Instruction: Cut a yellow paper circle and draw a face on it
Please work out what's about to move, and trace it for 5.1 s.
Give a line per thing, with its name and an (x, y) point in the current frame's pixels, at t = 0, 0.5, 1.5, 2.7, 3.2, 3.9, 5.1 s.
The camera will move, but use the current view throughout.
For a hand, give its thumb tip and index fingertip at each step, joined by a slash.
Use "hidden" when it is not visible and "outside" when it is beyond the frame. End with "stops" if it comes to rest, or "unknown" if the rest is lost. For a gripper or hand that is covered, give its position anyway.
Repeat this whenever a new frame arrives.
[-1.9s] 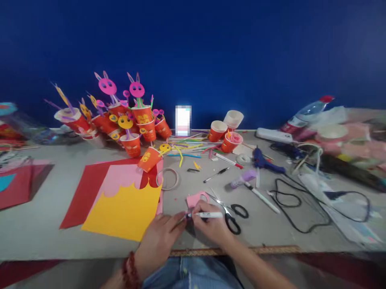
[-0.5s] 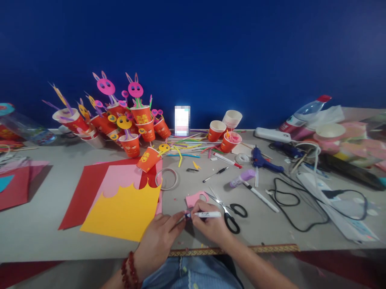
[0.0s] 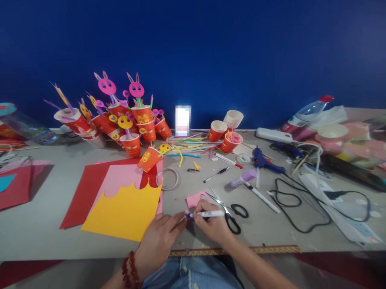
white acrylic marker with blue tip: (209, 214) (210, 213) (220, 213) stops
left hand: (173, 231)/(187, 221) (173, 231)/(188, 221) (186, 228)/(197, 221) stops
right hand: (196, 214)/(198, 219) (198, 212)/(199, 217) (207, 211)/(207, 217) stops

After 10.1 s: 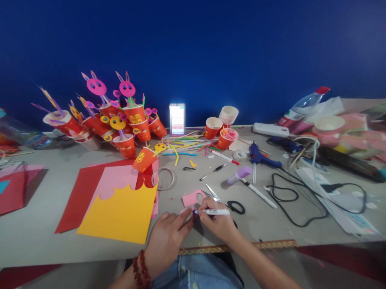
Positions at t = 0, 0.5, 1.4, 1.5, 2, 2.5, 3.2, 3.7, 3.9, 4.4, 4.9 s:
white acrylic marker with blue tip: (214, 212) (214, 211) (216, 211) (214, 211) (216, 211) (216, 210) (216, 210) (217, 210) (216, 210) (222, 207) (216, 211)
right hand: (202, 210)/(202, 216) (203, 210)/(204, 216) (203, 210)/(204, 215) (203, 210)/(204, 216) (204, 210)/(204, 215) (205, 208)/(205, 214) (204, 209)/(204, 214) (205, 208)/(205, 214) (205, 209)/(205, 214) (207, 203)/(208, 209) (204, 210)/(206, 216)

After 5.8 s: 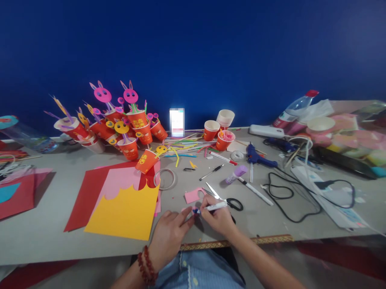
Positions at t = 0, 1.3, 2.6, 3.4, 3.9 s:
white acrylic marker with blue tip: (213, 207) (213, 207) (218, 205) (220, 211) (222, 225)
left hand: (184, 224)/(195, 217) (183, 224)/(195, 217) (181, 224)/(196, 216) (180, 216)/(184, 212) (187, 232)/(194, 210)
right hand: (202, 208)/(204, 213) (204, 207)/(205, 212) (205, 201)/(206, 208) (211, 209)/(208, 213) (209, 223)/(207, 228)

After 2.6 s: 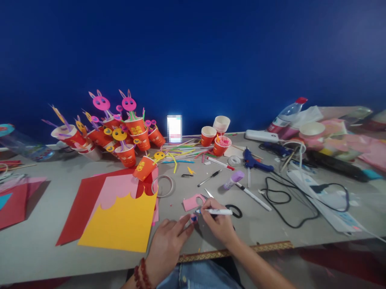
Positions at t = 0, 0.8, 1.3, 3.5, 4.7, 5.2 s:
white acrylic marker with blue tip: (216, 212) (217, 219) (220, 233) (205, 251) (191, 171) (191, 171)
left hand: (180, 233)/(194, 224) (178, 224)/(183, 220) (185, 241)/(193, 218) (204, 251)/(202, 233) (193, 216)/(192, 210) (193, 219)/(193, 217)
right hand: (203, 208)/(205, 215) (209, 217)/(206, 221) (207, 232)/(206, 237) (197, 253)/(202, 256) (205, 220)/(198, 219) (210, 221)/(201, 218)

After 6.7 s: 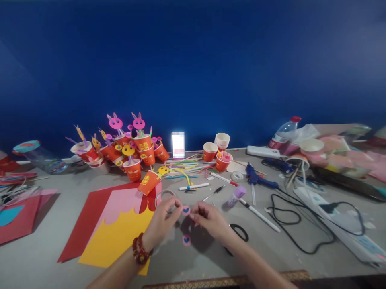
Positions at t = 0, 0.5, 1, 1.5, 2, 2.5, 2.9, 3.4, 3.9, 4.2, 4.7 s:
pink paper circle with blue heart: (186, 210) (183, 204) (184, 206) (186, 207) (187, 204) (189, 202) (189, 202) (191, 200) (190, 204) stops
red paper cup with yellow bunny face: (148, 183) (148, 183) (148, 183) (148, 183) (148, 183) (148, 183) (149, 182) (152, 195) (161, 213) (160, 210) (163, 198)
left hand: (182, 207)/(181, 214) (180, 202)/(179, 209) (181, 202)/(180, 209) (184, 203)/(182, 212) (185, 211)/(185, 201) (177, 205)/(176, 189) (152, 181)/(144, 172) (154, 196)/(147, 180) (164, 210)/(149, 192) (164, 208)/(149, 189) (167, 196)/(152, 182)
right hand: (188, 215)/(194, 219) (184, 207)/(190, 210) (188, 207)/(192, 211) (186, 209)/(193, 212) (190, 206)/(194, 209) (190, 203)/(195, 206) (191, 203)/(196, 206) (197, 202)/(196, 205) (196, 205)/(196, 208) stops

